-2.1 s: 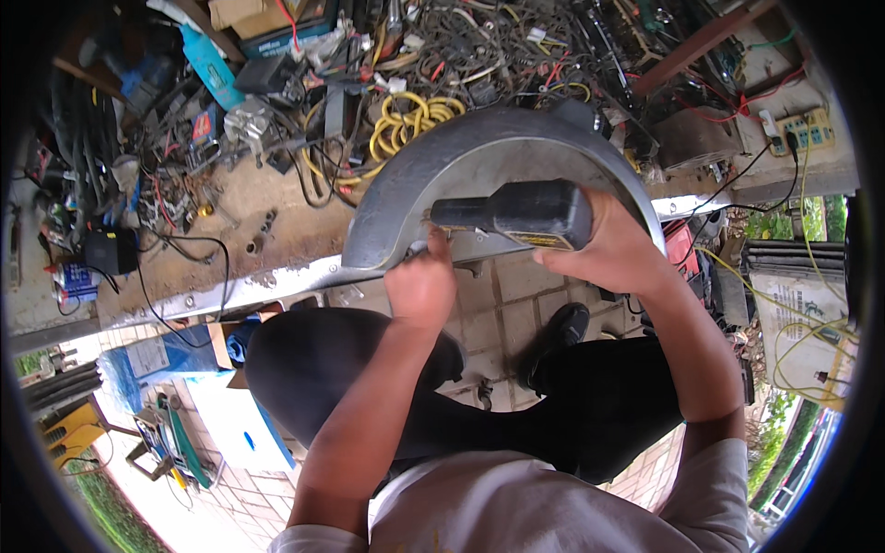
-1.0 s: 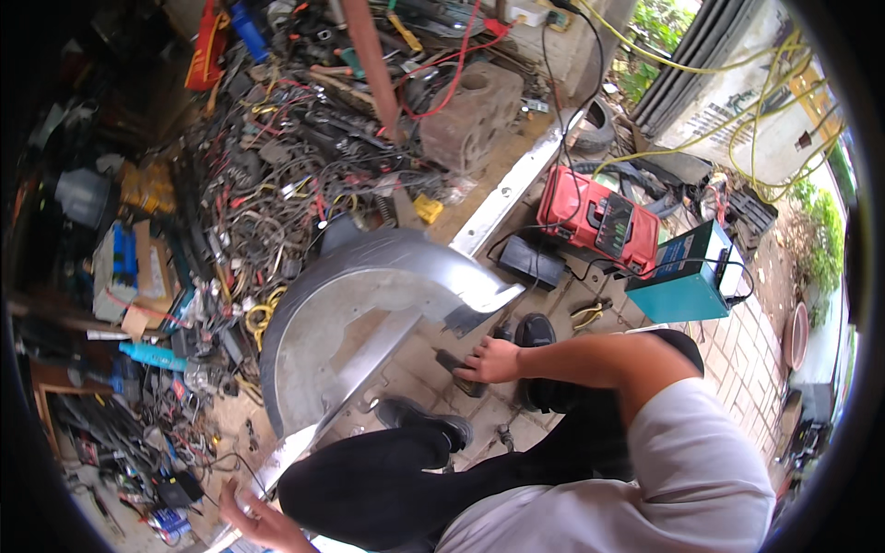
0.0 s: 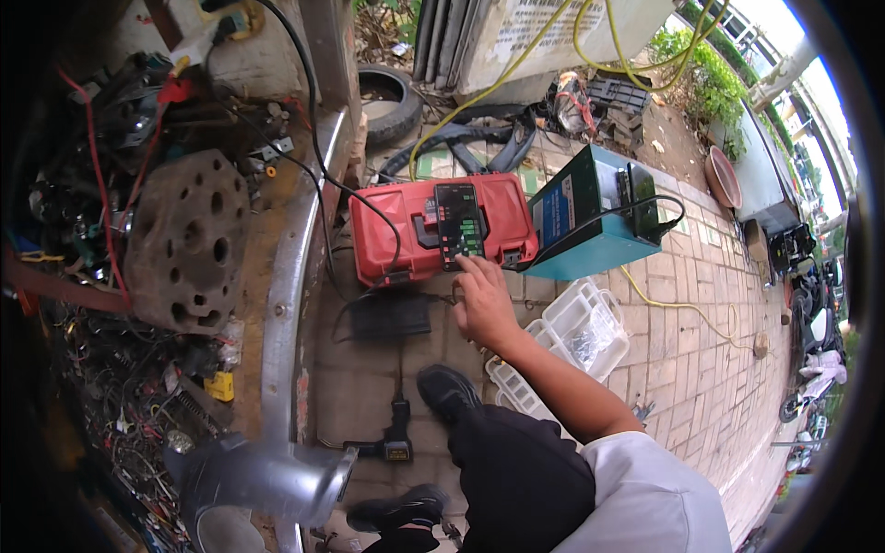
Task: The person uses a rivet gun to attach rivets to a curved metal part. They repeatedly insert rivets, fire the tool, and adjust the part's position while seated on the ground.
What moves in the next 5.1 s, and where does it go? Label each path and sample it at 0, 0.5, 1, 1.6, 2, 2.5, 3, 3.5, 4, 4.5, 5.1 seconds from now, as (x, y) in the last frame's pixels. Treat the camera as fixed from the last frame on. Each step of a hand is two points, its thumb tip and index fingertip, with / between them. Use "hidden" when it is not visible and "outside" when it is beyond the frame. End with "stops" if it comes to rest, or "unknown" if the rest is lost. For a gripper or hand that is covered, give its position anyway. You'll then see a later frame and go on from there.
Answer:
black hot-stapler gun with yellow label: (393, 440) (393, 440) (393, 440) (393, 440) (393, 440) (393, 440) (393, 440) (390, 448) (394, 449) (403, 477) (421, 481)
left hand: outside outside (378, 522)/(367, 522) (399, 497)/(385, 496) (422, 478)/(414, 474) (427, 440)/(413, 422) (417, 462)/(408, 453) (373, 519)/(372, 513) (375, 514)/(373, 508) (344, 510)/(351, 497) (366, 520)/(376, 506)
right hand: (460, 302)/(456, 283) (467, 299)/(465, 281) (480, 393)/(480, 385) (562, 372)/(562, 363) (566, 339)/(567, 334) (423, 434)/(426, 437) (422, 453)/(429, 451) (397, 442)/(389, 438) (396, 444)/(392, 438) (415, 467)/(405, 464) (429, 473)/(419, 476)

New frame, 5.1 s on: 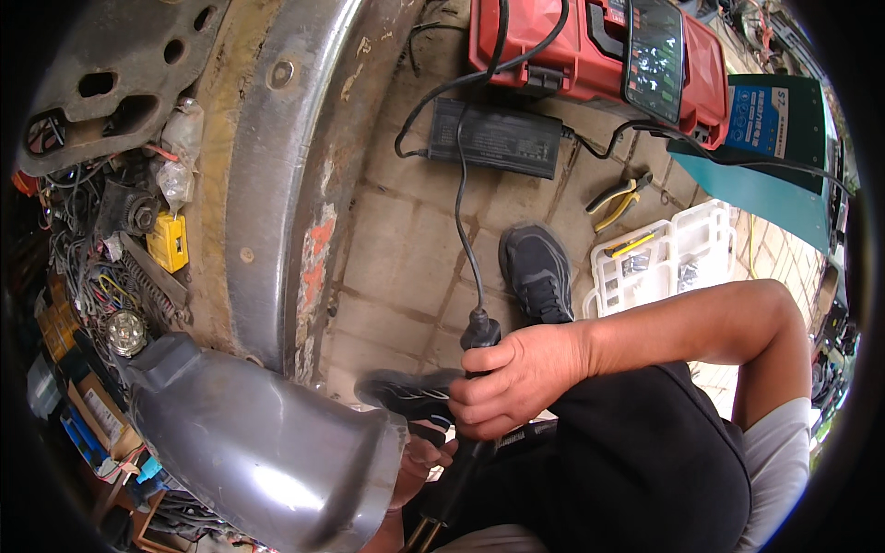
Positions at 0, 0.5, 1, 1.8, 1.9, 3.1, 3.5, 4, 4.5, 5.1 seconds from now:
black hot-stapler gun with yellow label: (473, 422) (501, 440) (524, 444) (535, 432) (535, 431) (502, 447) outside outside (221, 529) (223, 522)
small wire staple: hidden hidden hidden hidden hidden (324, 465) (304, 493) (250, 514) hidden hidden
left hand: (380, 454)/(398, 434) (311, 444)/(318, 428) (318, 453)/(328, 432) (319, 447)/(332, 418) (318, 446)/(331, 417) (318, 484)/(317, 452) (318, 497)/(301, 477) (277, 481)/(276, 456) (322, 453)/(271, 435) (318, 458)/(270, 440)
right hand: (486, 406)/(472, 409) (499, 405)/(481, 406) (498, 414)/(481, 418) (501, 414)/(476, 418) (501, 413)/(475, 418) (518, 429)/(474, 427) outside/(413, 542) outside/(273, 547) (260, 547)/(224, 514) (260, 539)/(222, 505)

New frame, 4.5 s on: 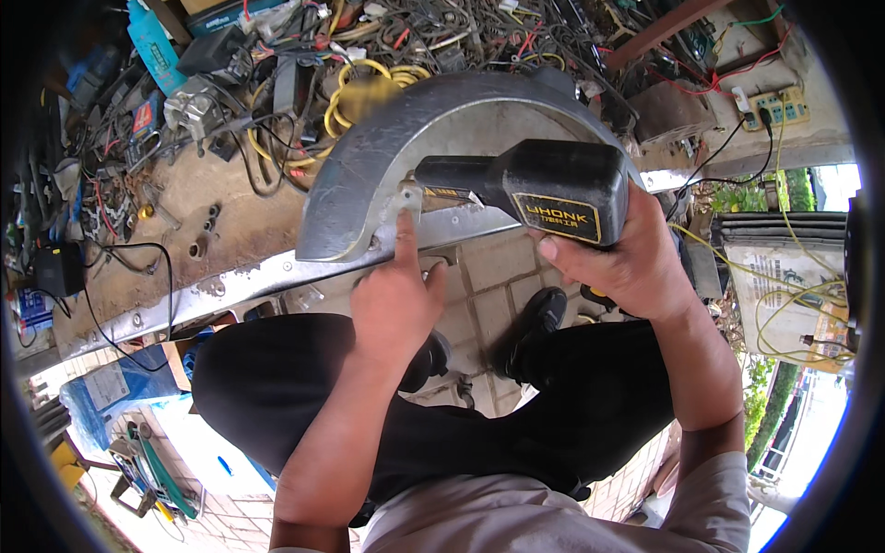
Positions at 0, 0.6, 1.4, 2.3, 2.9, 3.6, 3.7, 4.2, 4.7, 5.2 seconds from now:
black hot-stapler gun with yellow label: (546, 188) (538, 188) (533, 174) (533, 184) (531, 175) (531, 161) stops
right hand: (545, 246)/(545, 190) (537, 242)/(539, 185) (536, 223)/(535, 172) (542, 238)/(538, 184) (540, 223)/(535, 173) (544, 215)/(538, 168) stops

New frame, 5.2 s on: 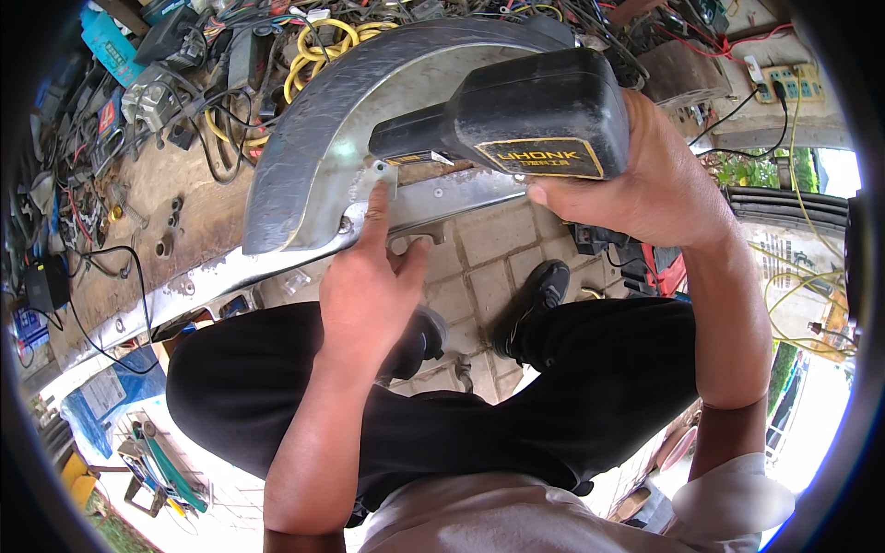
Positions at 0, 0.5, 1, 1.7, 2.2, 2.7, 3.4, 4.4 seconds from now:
black hot-stapler gun with yellow label: (523, 119) (522, 120) (522, 121) (522, 123) (521, 121) (522, 118) (494, 128) (472, 234)
left hand: (416, 250)/(374, 191) (419, 251)/(375, 193) (418, 251)/(374, 194) (419, 251)/(375, 195) (419, 251)/(375, 194) (414, 248)/(372, 188) (412, 274)/(380, 228) (111, 198)/(112, 200)
right hand: (544, 189)/(534, 126) (545, 193)/(531, 124) (544, 192)/(531, 126) (542, 192)/(527, 121) (541, 194)/(526, 126) (545, 195)/(528, 135) (519, 202)/(506, 146) (485, 261)/(474, 240)

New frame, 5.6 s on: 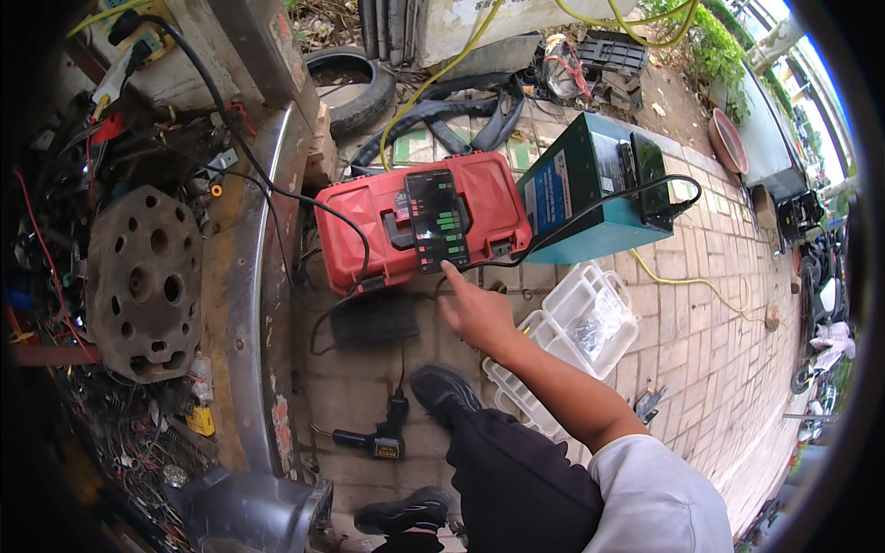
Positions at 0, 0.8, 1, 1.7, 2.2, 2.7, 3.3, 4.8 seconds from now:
right hand: (443, 305)/(447, 260) (440, 309)/(446, 262) (440, 310)/(446, 261) (439, 311)/(446, 262) (439, 310)/(446, 262) (432, 310)/(440, 262) (443, 311)/(456, 262) (521, 396)/(523, 395)

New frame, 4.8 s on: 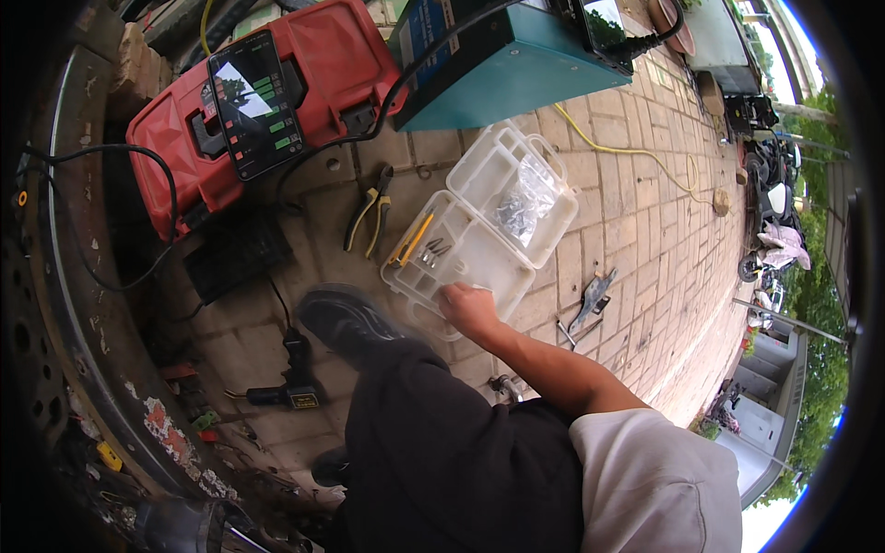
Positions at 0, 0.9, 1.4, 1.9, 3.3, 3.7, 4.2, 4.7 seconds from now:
small wire staple: hidden (497, 279) hidden hidden hidden outside (320, 547) hidden
left hand: outside outside outside outside outside outside outside outside/(291, 548)
right hand: (443, 299)/(446, 297) (487, 276)/(490, 273) (489, 256)/(489, 255) (495, 258)/(499, 256) (341, 501)/(307, 508) outside (323, 532)/(320, 525) (313, 334)/(300, 325)

